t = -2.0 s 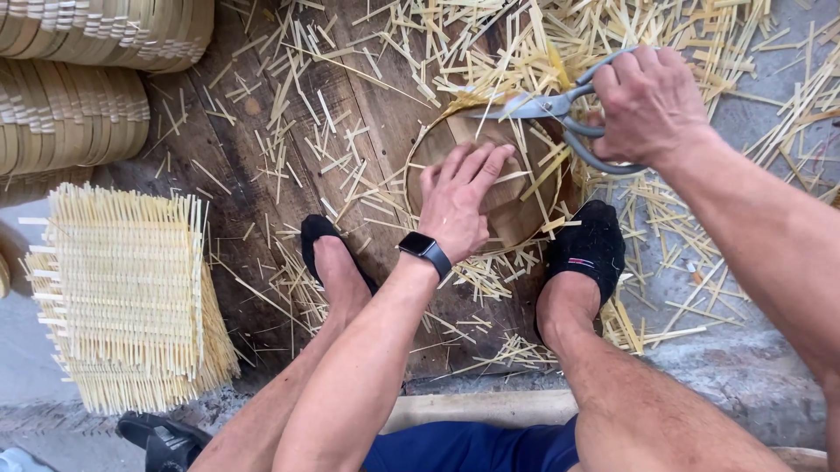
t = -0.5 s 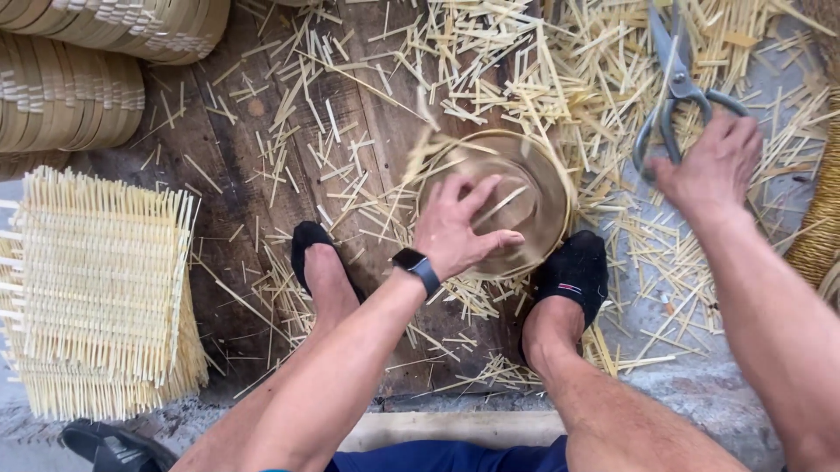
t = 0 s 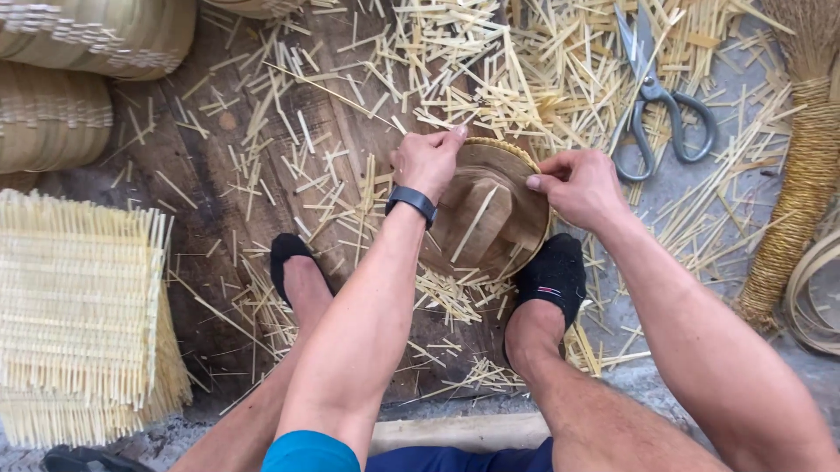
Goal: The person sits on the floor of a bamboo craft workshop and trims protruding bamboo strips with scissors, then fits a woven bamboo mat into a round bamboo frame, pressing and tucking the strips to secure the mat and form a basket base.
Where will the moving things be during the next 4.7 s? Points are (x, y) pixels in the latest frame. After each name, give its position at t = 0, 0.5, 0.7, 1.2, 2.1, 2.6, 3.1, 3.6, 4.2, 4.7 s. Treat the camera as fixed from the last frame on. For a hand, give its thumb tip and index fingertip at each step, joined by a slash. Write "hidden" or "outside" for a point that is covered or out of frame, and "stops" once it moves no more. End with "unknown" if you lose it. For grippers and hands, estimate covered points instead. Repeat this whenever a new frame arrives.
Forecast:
round wooden mold with handle: (480, 212) (477, 211) (481, 189) (490, 170) (507, 188) (622, 167) (655, 193) (649, 219) (501, 211) (492, 192)
round woven bamboo tray: (480, 210) (476, 210) (478, 191) (487, 176) (484, 169) (413, 180) (428, 117) outside outside outside
left hand: (460, 126)/(454, 140) (434, 142)/(422, 131) (407, 181)/(404, 182) (425, 200)/(427, 194) (453, 193)/(457, 159) (358, 216)/(364, 199) (399, 201)/(413, 186) outside (423, 189)/(423, 187) (390, 264)/(397, 249)
right hand: (532, 181)/(542, 172) (529, 181)/(545, 167) (545, 191)/(562, 173) (560, 177)/(557, 167) (506, 198)/(535, 174) (685, 191)/(649, 175) (715, 212)/(670, 179) (691, 224)/(671, 203) (582, 172)/(534, 161) (538, 203)/(531, 200)

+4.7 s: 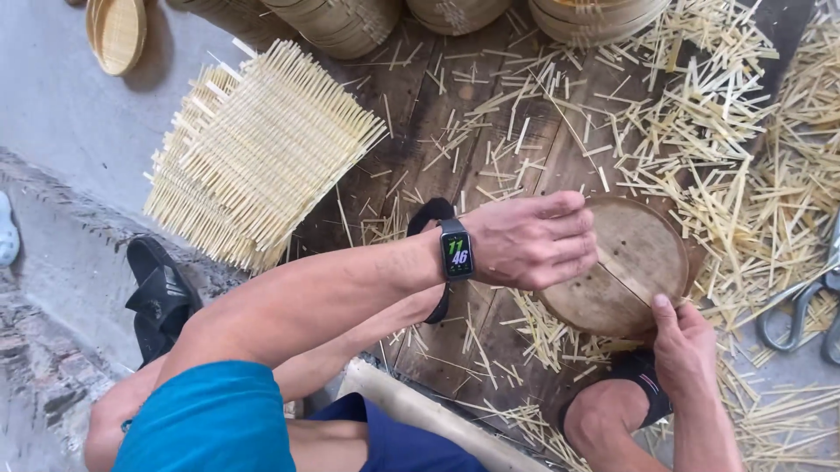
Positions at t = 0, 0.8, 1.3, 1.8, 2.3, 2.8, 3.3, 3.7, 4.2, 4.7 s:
round wooden mold with handle: (617, 266) (622, 232) (622, 232) hidden hidden hidden hidden hidden hidden hidden
square woven bamboo mat: (282, 138) (287, 133) (283, 26) (660, 238) (665, 235) (644, 232) stops
thin bamboo hoop: hidden hidden hidden hidden outside outside outside outside (694, 440) (736, 332)
left hand: (572, 254)/(592, 246) (328, 196)/(291, 150) (253, 90)/(264, 69) (554, 252)/(552, 205) (525, 207)/(521, 191) (421, 158)/(398, 127) (567, 163)/(565, 132) (723, 225)/(741, 259) (722, 209)/(699, 315) (670, 180)/(712, 229)
right hand: (659, 297)/(647, 293) (708, 299)/(701, 300) (752, 318)/(796, 314) (668, 272)/(679, 260) (732, 288)/(787, 288) outside outside outside (712, 311)/(738, 297) (832, 262)/outside

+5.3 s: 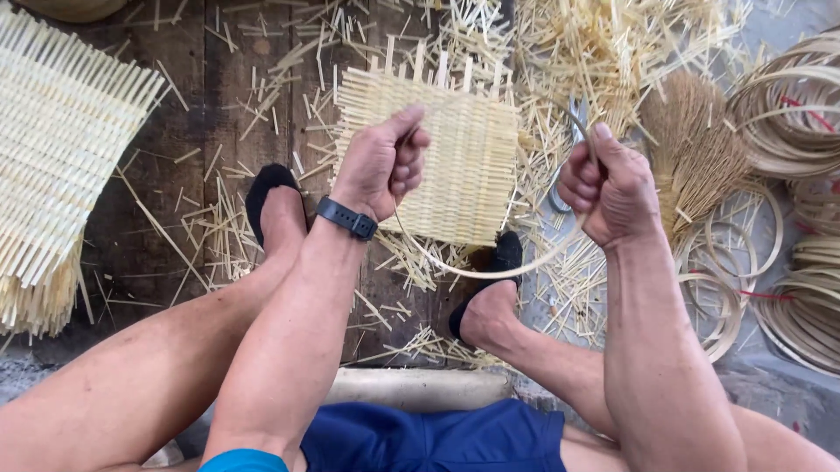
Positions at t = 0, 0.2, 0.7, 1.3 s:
thin bamboo hoop: (488, 184) (463, 150) (419, 171) (429, 170)
left hand: (407, 102)/(415, 133) (377, 113)/(386, 103) (355, 162)/(353, 141) (349, 170)/(353, 141)
right hand: (594, 130)/(581, 168) (535, 167)/(538, 158) (477, 183)/(483, 174) (482, 184)/(489, 179)

